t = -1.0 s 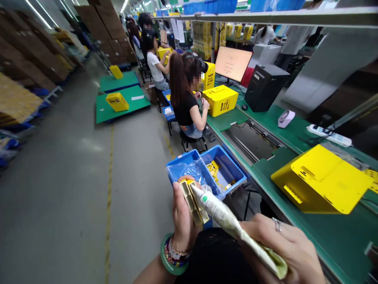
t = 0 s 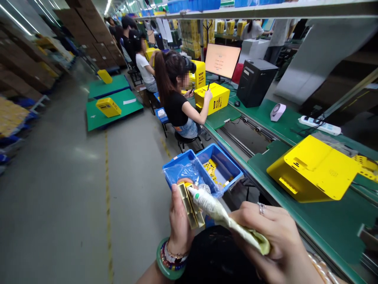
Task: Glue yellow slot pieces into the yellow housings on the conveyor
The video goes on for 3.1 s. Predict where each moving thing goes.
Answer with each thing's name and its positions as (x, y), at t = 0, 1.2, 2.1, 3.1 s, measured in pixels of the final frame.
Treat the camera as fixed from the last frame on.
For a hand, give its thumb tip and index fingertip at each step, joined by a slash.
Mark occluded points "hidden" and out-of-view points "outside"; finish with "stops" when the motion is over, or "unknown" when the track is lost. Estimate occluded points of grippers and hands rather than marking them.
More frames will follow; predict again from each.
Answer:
white glue tube: (224, 218) (213, 214) (207, 212) (212, 222)
yellow slot pieces: (191, 205) (187, 200) (181, 187) (184, 190)
right hand: (238, 232)/(235, 242) (222, 227)/(222, 233) (218, 225)/(216, 232) (225, 240)/(226, 253)

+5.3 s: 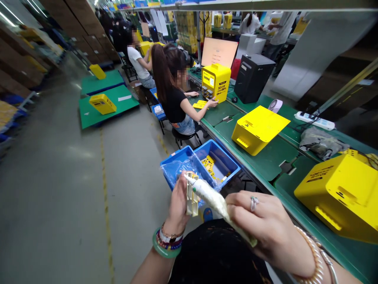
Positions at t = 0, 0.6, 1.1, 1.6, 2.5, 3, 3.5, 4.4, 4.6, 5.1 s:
white glue tube: (217, 203) (213, 184) (203, 191) (212, 185) stops
yellow slot pieces: (192, 196) (175, 207) (164, 218) (184, 206) hidden hidden outside outside outside outside
left hand: (184, 173)/(193, 177) (172, 188)/(178, 198) (160, 198)/(168, 207) (181, 187)/(188, 196) unknown
right hand: (236, 218)/(230, 229) (212, 185)/(218, 188) (209, 191)/(208, 195) (226, 190)/(219, 197) (369, 246)/outside outside outside outside outside outside

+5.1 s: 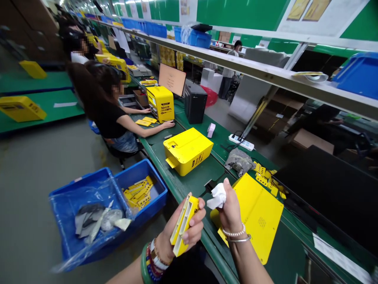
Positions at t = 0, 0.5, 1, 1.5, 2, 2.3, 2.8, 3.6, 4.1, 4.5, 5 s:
yellow slot pieces: (184, 225) (165, 206) (168, 198) (171, 198) (165, 188) (167, 190) (170, 188) (168, 195) (168, 197) (171, 192) (171, 193)
white tissue: (217, 197) (198, 184) (203, 204) (181, 201) (171, 199) (180, 199) (178, 207) (198, 217) (183, 219) (175, 203) (193, 221)
left hand: (193, 197)/(201, 208) (175, 186)/(180, 193) (176, 180)/(181, 187) (171, 178)/(179, 188) (158, 174)/(167, 181) (158, 176)/(170, 179) (167, 181)/(175, 183) (165, 172)/(174, 181) (163, 175)/(173, 182) (166, 176)/(174, 183) (172, 172)/(179, 181)
right hand: (226, 179)/(219, 193) (202, 182)/(199, 179) (210, 188)/(207, 201) (178, 200)/(175, 203) (167, 212)/(164, 197) (175, 212)/(177, 206) (179, 212)/(185, 210) (202, 208)/(205, 199) (190, 209)/(183, 214) (172, 213)/(168, 206) (204, 206)/(200, 214)

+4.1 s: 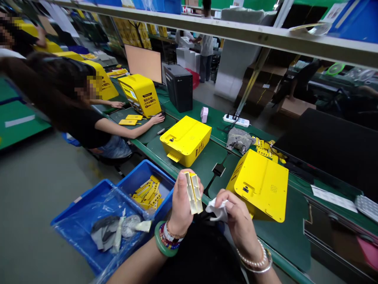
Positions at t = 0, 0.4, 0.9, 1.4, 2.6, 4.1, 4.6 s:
yellow slot pieces: (194, 193) (195, 188) (194, 188) (206, 190) (272, 213) (234, 234) (242, 226)
white tissue: (217, 210) (202, 198) (227, 210) (243, 226) (282, 177) (283, 173) (283, 173)
left hand: (181, 173)/(193, 177) (185, 173)/(194, 178) (187, 167)/(198, 174) (206, 170)/(217, 177) (267, 195)/(275, 204) (234, 220)/(233, 221) (244, 213)/(240, 213)
right hand: (221, 199)/(214, 206) (202, 208)/(197, 203) (232, 192)/(230, 200) (251, 205)/(250, 217) (313, 170)/(305, 170) (245, 216)/(244, 217) (244, 216)/(244, 217)

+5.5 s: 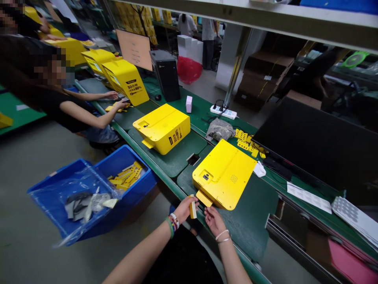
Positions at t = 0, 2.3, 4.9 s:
yellow housing: (224, 174) (219, 172) (241, 173)
gray plastic-wrapped bundle: (220, 130) (220, 130) (219, 122)
left hand: (197, 197)/(195, 198) (191, 185)/(199, 179) (213, 117)/(215, 117)
right hand: (207, 207)/(208, 207) (215, 212)/(217, 216) (301, 170)/(295, 172)

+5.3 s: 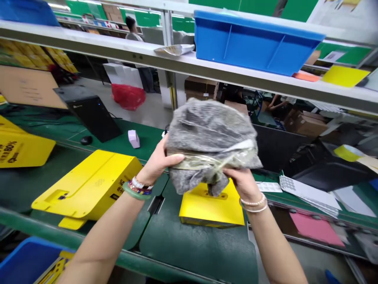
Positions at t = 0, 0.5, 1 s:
gray plastic-wrapped bundle: (211, 144) (217, 178) (257, 159)
left hand: (184, 154)/(183, 133) (200, 191)/(193, 160) (219, 188)/(208, 143)
right hand: (222, 168)/(223, 157) (231, 192)/(234, 174) (255, 186)/(262, 159)

